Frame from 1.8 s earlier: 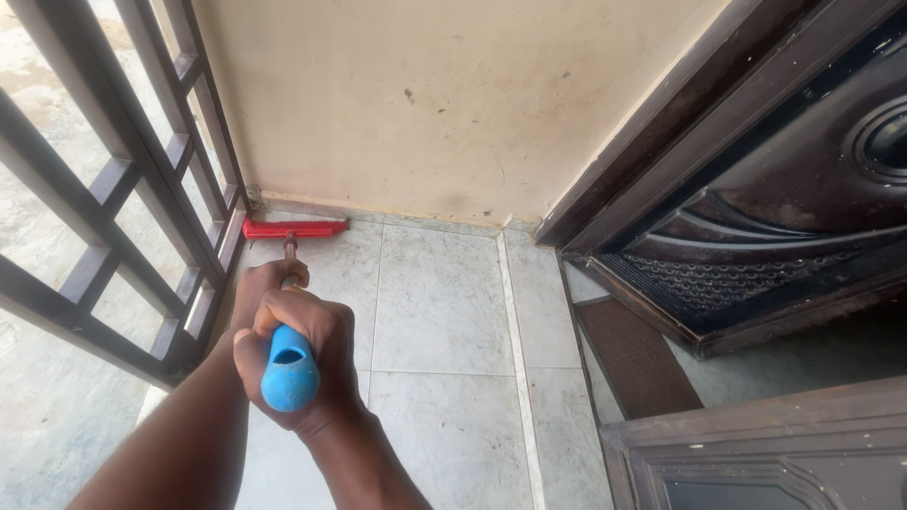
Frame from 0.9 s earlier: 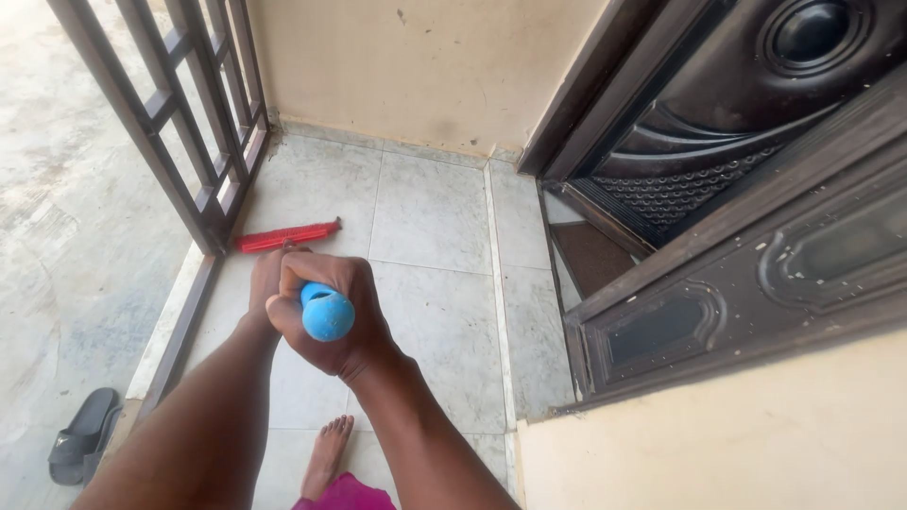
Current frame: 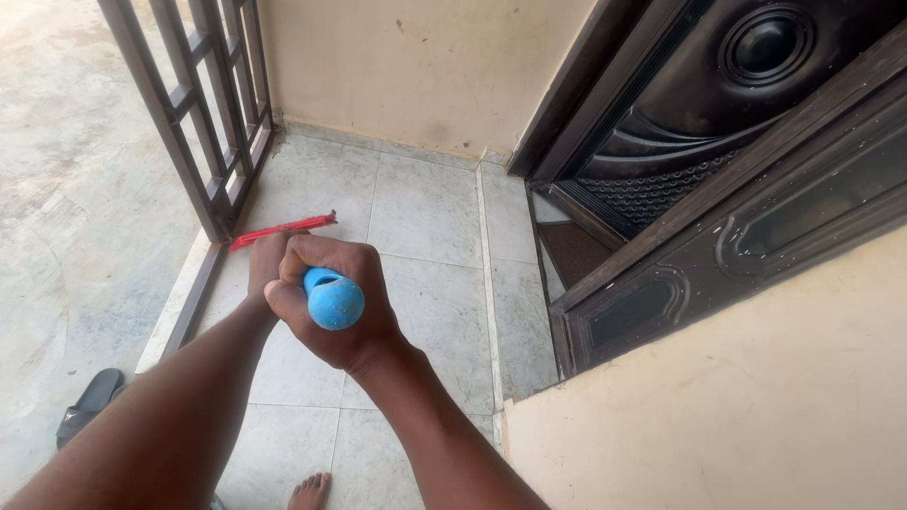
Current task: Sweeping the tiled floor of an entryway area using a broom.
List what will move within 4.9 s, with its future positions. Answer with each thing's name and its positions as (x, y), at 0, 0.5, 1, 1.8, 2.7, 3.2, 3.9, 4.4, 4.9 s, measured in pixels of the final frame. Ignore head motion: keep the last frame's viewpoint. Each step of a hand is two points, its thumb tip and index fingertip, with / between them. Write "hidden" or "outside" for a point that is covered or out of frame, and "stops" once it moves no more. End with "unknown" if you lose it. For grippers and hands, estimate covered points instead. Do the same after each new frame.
broom with red head and blue handle tip: (310, 272) (325, 224) (304, 290) (343, 401) (390, 222) (384, 280) (427, 392) (450, 256) (445, 209)
left hand: (325, 255)/(323, 254) (330, 244)/(331, 237) (312, 287)/(316, 280) (338, 353)/(329, 366) (392, 219)/(392, 224) (389, 261)/(391, 267) (428, 373)/(405, 360) (454, 256)/(445, 251) (440, 218)/(439, 216)
right hand: (275, 288)/(298, 293) (315, 224)/(331, 235) (275, 324)/(300, 333) (313, 506)/outside (377, 218)/(395, 229) (370, 290)/(391, 304) (411, 483)/(436, 499) (452, 265)/(469, 282) (443, 205)/(457, 210)

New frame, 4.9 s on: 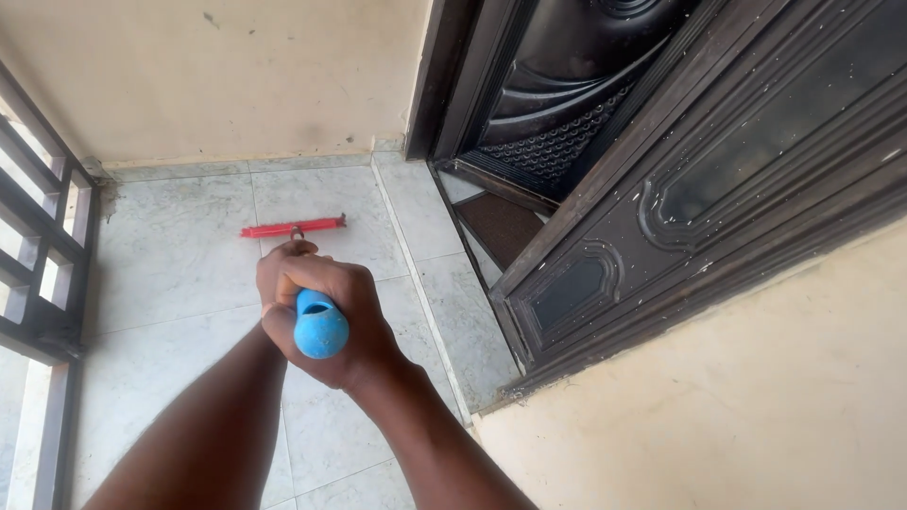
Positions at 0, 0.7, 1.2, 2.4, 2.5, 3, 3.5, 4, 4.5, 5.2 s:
broom with red head and blue handle tip: (305, 276) (353, 403) outside (376, 194) (376, 187) (374, 192) (377, 218) (398, 286) (445, 463) outside
left hand: (314, 267)/(313, 263) (346, 360)/(346, 356) (404, 464)/(392, 469) (376, 190)/(368, 185) (376, 181)/(367, 183) (375, 201)/(362, 190) (371, 226)/(364, 211) (394, 283)/(391, 270) (430, 392)/(444, 379) outside/(493, 507)
right hand: (280, 313)/(301, 313) (344, 485)/(367, 492) outside (364, 220)/(381, 220) (369, 211)/(389, 218) (377, 199)/(386, 201) (381, 227)/(391, 225) (412, 318)/(418, 312) outside outside

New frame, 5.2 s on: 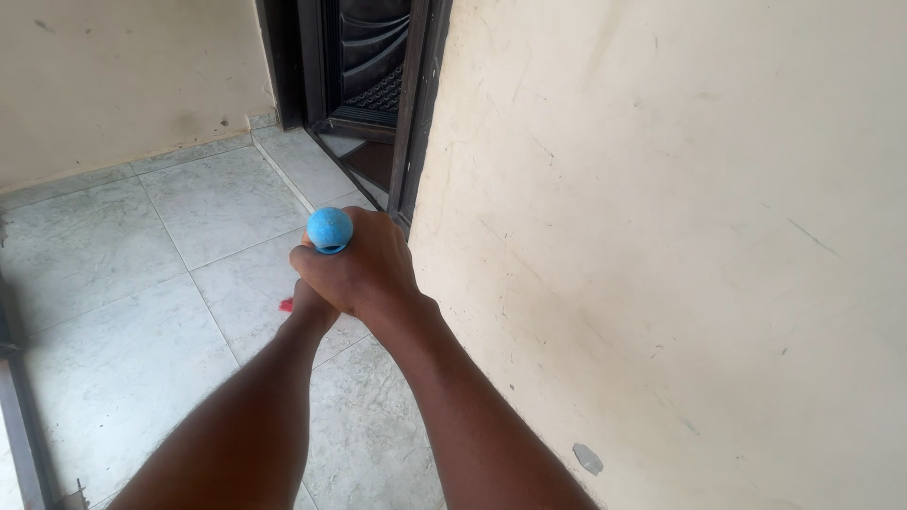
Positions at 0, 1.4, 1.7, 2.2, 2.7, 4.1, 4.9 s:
broom with red head and blue handle tip: (326, 255) (315, 308) (308, 318) (262, 285) (207, 254) (285, 387) (128, 362)
left hand: (361, 263)/(359, 261) (339, 309)/(331, 304) (360, 313)/(348, 297) (323, 266)/(315, 252) (194, 236)/(226, 241) (310, 373)/(307, 400) (159, 348)/(150, 372)
right hand: (306, 255)/(319, 258) (297, 320)/(309, 328) (306, 348)/(325, 357) (242, 319)/(273, 328) (121, 258)/(178, 253) (226, 478)/(260, 480) (46, 384)/(81, 386)

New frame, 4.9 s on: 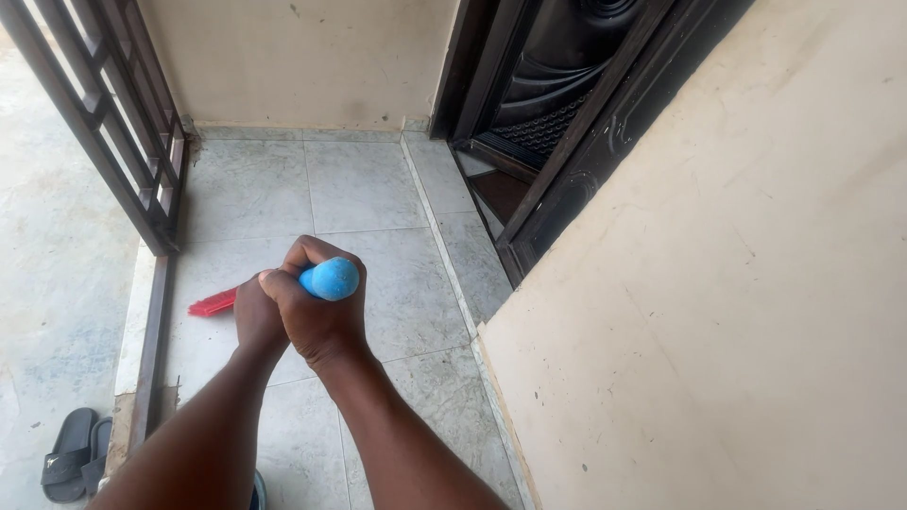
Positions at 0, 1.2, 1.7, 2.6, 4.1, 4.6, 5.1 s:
broom with red head and blue handle tip: (295, 286) (469, 485) (389, 406) (242, 436) (434, 383) (462, 420) outside
left hand: (303, 285)/(288, 301) (444, 433)/(437, 450) (376, 357)/(372, 373) (253, 409)/(263, 426) (437, 346)/(414, 348) (461, 400)/(438, 395) outside
right hand: (269, 277)/(289, 288) outside (400, 450)/(441, 472) outside (457, 423)/(473, 431) (486, 455)/(501, 467) outside

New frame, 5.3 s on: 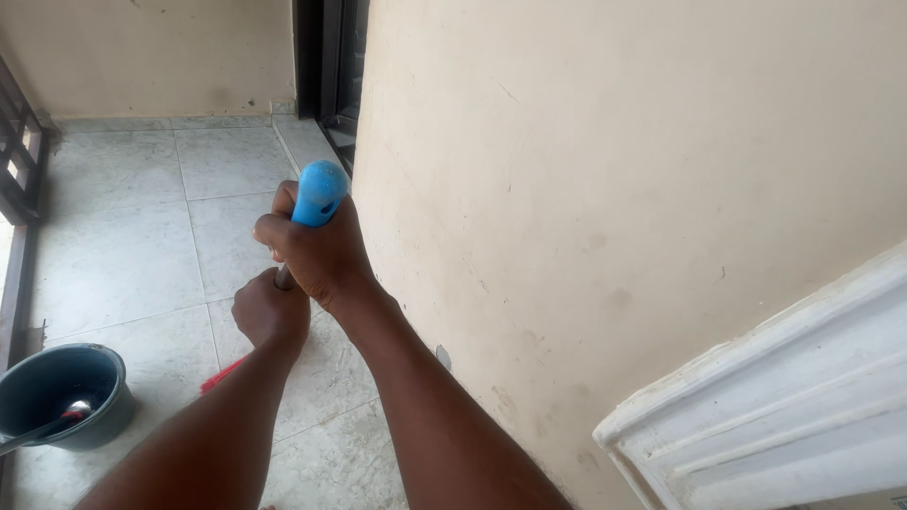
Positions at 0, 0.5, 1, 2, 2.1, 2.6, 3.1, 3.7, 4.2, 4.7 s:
broom with red head and blue handle tip: (288, 269) (270, 218) (251, 196) (274, 266) (270, 262) (261, 192) (277, 189) (308, 220) (324, 284) (307, 238)
left hand: (296, 272)/(297, 296) (278, 216)/(274, 237) (265, 196)/(262, 215) (282, 274)/(283, 289) (282, 266)/(283, 287) (284, 184)/(281, 197) (279, 187)/(298, 195) (329, 235)/(317, 239) (354, 310)/(343, 300) (336, 271)/(318, 259)
right hand: (262, 232)/(279, 237) (230, 185)/(250, 195) (220, 161)/(236, 167) (242, 226)/(261, 227) (234, 221)/(256, 222) (229, 166)/(244, 161) (254, 159)/(262, 159) (287, 198)/(298, 196) (292, 291)/(296, 292) (270, 243)/(278, 245)

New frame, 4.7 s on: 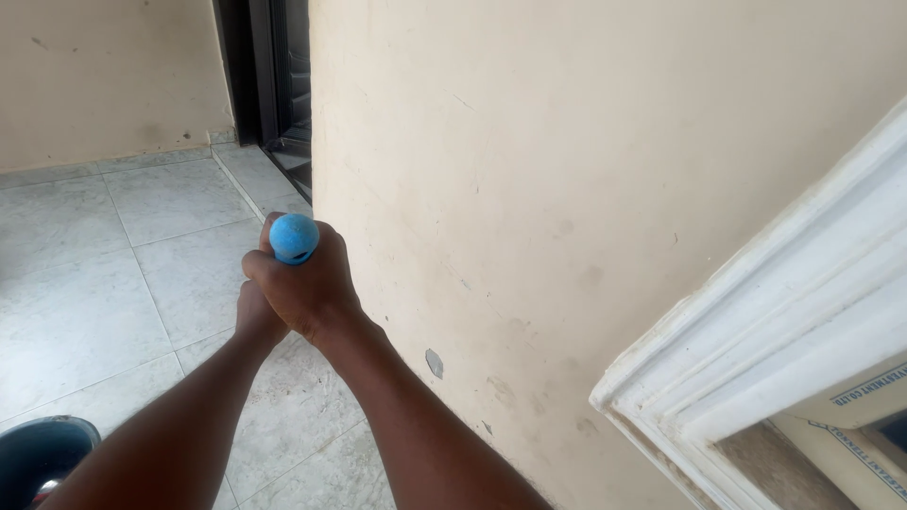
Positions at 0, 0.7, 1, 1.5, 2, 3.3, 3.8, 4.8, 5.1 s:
broom with red head and blue handle tip: (285, 262) (252, 261) (251, 266) (269, 306) (270, 326) (217, 301) (242, 371) (322, 309) (361, 345)
left hand: (313, 291)/(293, 283) (260, 274)/(252, 284) (266, 286)/(253, 293) (284, 321)/(267, 326) (273, 329)/(273, 355) (227, 305)/(226, 322) (254, 362)/(251, 384) (339, 309)/(326, 313) (369, 336)/(359, 340)
right hand: (258, 267)/(266, 267) (239, 233)/(248, 233) (239, 239)/(246, 240) (250, 294)/(257, 297) (233, 328)/(251, 331) (189, 281)/(210, 282) (207, 366)/(233, 367) (300, 298)/(317, 302) (349, 346)/(369, 351)

